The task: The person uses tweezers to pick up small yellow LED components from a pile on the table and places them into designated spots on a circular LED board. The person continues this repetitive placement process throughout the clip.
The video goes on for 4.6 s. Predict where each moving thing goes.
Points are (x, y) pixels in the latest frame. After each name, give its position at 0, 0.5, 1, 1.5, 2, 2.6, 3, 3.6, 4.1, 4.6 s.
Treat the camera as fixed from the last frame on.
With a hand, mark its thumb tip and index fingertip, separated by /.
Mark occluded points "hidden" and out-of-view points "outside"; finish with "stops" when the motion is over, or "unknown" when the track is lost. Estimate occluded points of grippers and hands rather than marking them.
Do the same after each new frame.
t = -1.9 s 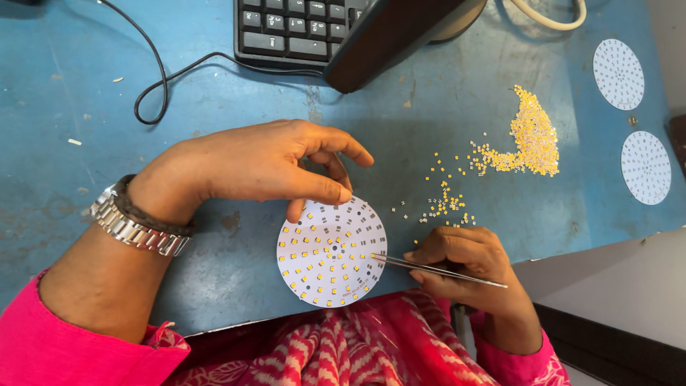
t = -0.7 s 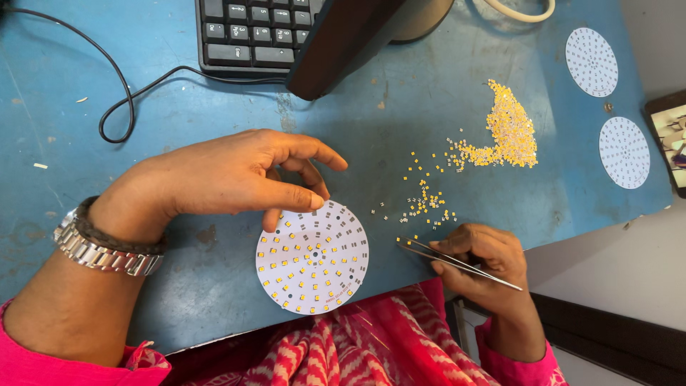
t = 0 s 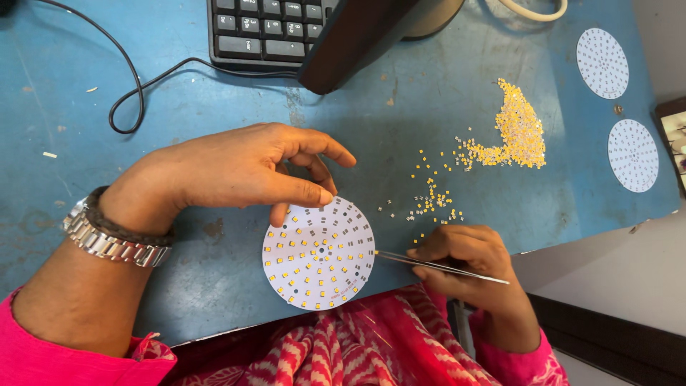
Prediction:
metal tweezers: (443, 268) (444, 267) (478, 263) (465, 275) (434, 287) (480, 265) (477, 265) (456, 279) (426, 294) (490, 266)
left hand: (333, 204)/(355, 166) (333, 205)/(355, 167) (325, 205)/(352, 170) (327, 205)/(351, 168) (327, 205)/(350, 169) (317, 205)/(348, 170) (323, 206)/(348, 169) (328, 204)/(351, 168) (329, 201)/(353, 164) (323, 208)/(346, 170)
right hand: (417, 272)/(429, 259) (422, 274)/(431, 261) (452, 262)/(461, 252) (436, 277)/(450, 268) (409, 290)/(424, 277) (453, 256)/(470, 253) (449, 259)/(465, 256) (428, 280)/(438, 270) (398, 290)/(407, 277) (462, 252)/(477, 250)

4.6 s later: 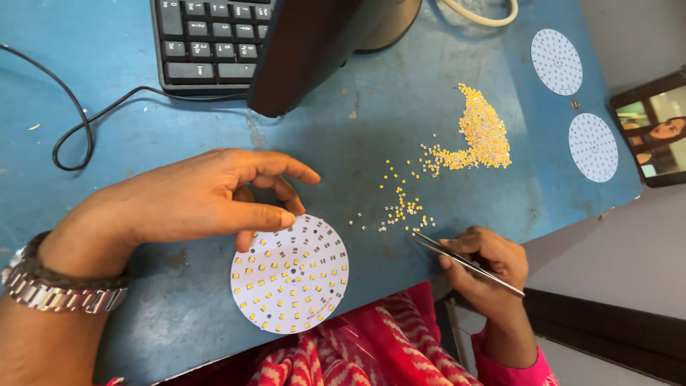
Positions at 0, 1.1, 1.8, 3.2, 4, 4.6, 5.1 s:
metal tweezers: (468, 265) (388, 332) (387, 315) (428, 299) (458, 273) (404, 327) (410, 314)
left hand: (294, 225)/(317, 183) (294, 212)/(324, 169) (297, 210)/(325, 169) (282, 225)/(311, 185) (279, 227)/(309, 185) (292, 217)/(325, 174) (294, 216)/(326, 173)
right hand: (440, 253)/(455, 250) (363, 315)/(372, 309) (360, 303)/(371, 293) (407, 287)/(416, 280) (437, 260)/(451, 262) (378, 316)/(389, 308) (384, 311)/(395, 299)

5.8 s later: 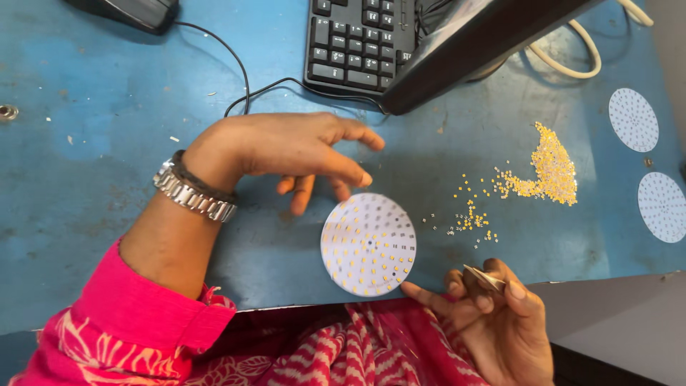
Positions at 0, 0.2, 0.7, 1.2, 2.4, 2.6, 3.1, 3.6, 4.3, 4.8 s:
metal tweezers: (485, 279) (458, 267) (473, 313) (478, 254) (423, 314) (420, 313) (471, 297) (493, 288) (493, 289) (432, 292)
round white board with yellow LEDs: (369, 244) (368, 225) (366, 235) stops
left hand: (366, 184)/(378, 143) (372, 172)/(386, 127) (368, 192)/(390, 154) (364, 193)/(387, 164) (377, 193)/(400, 162) (376, 194)/(398, 163) (366, 197)/(392, 167) (357, 201)/(382, 172) (366, 200)/(391, 168) (371, 197)/(395, 166)
right hand: (514, 282)/(502, 300) (483, 276)/(471, 290) (452, 302)/(462, 297) (460, 237)/(468, 236) (403, 294)/(417, 297) (400, 293)/(415, 295) (450, 275)/(456, 276) (474, 269)/(489, 275) (473, 273)/(483, 273) (406, 285)/(418, 276)

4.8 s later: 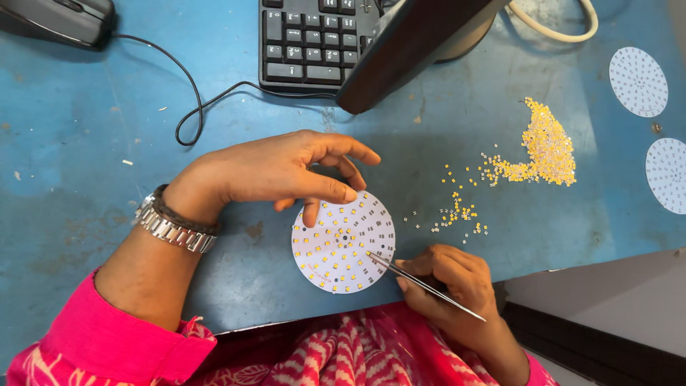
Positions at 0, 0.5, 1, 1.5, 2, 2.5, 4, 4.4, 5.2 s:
metal tweezers: (427, 286) (508, 259) (463, 291) (466, 298) (464, 291) (465, 295) (431, 289) (428, 289) (491, 269)
left hand: (349, 198)/(376, 159) (348, 202)/(372, 164) (337, 203)/(367, 167) (337, 205)/(368, 166) (338, 204)/(370, 166) (340, 204)/(371, 165) (353, 201)/(379, 162) (351, 202)/(377, 162) (342, 205)/(368, 168)
right hand: (400, 282)/(411, 271) (484, 232)/(490, 233) (441, 271)/(456, 272) (440, 281)/(454, 276) (437, 277)/(453, 272) (438, 281)/(451, 276) (404, 283)/(415, 270) (406, 283)/(415, 272) (463, 251)/(474, 251)

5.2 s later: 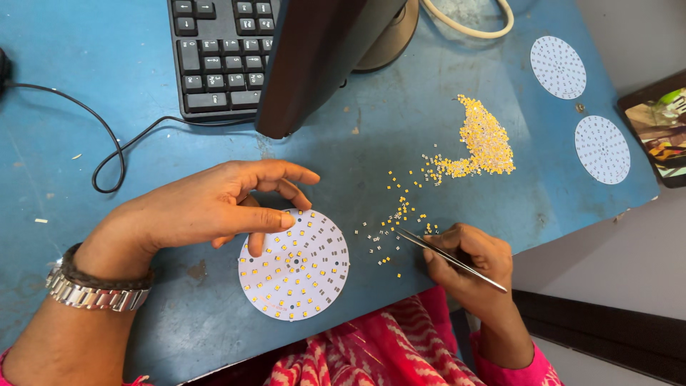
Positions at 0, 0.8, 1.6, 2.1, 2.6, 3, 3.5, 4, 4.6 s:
metal tweezers: (452, 261) (415, 293) (467, 280) (467, 296) (462, 297) (416, 321) (401, 322) (447, 291) (391, 311)
right hand: (425, 248)/(435, 246) (386, 292)/(393, 279) (439, 271)/(456, 269) (438, 291)/(458, 289) (437, 296)/(445, 283) (388, 315)/(401, 309) (378, 311)/(385, 303) (421, 281)/(436, 274) (364, 300)/(378, 294)

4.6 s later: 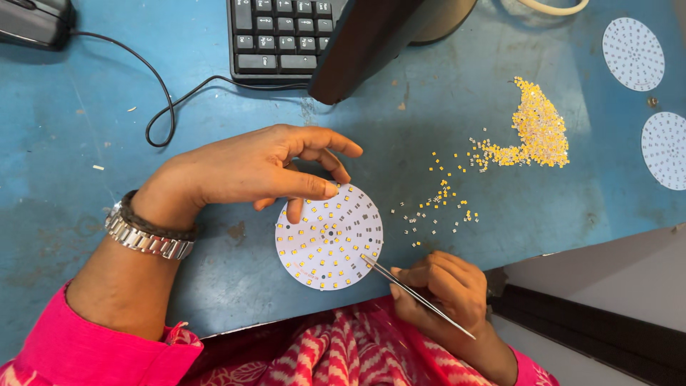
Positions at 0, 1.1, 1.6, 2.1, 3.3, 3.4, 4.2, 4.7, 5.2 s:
metal tweezers: (418, 297) (410, 312) (406, 315) (460, 259) (452, 275) (428, 302) (420, 321) (490, 272) (461, 266)
round white board with yellow LEDs: (329, 236) (329, 236) (329, 236) (329, 236) (329, 236) (329, 236) (329, 236) (330, 230) (320, 220)
left hand: (331, 193)/(359, 152) (332, 192)/(360, 151) (328, 193)/(356, 152) (321, 197)/(352, 156) (333, 196)/(360, 154) (331, 194)/(359, 152) (334, 190)/(363, 148) (301, 165)/(323, 129) (312, 147)/(334, 110)
right hand: (391, 283)/(406, 278) (388, 294)/(400, 291) (384, 293)/(397, 293) (438, 241)/(453, 242) (425, 254)/(444, 259) (404, 282)/(415, 279) (397, 303)/(409, 296) (479, 265)/(470, 255) (454, 262)/(444, 250)

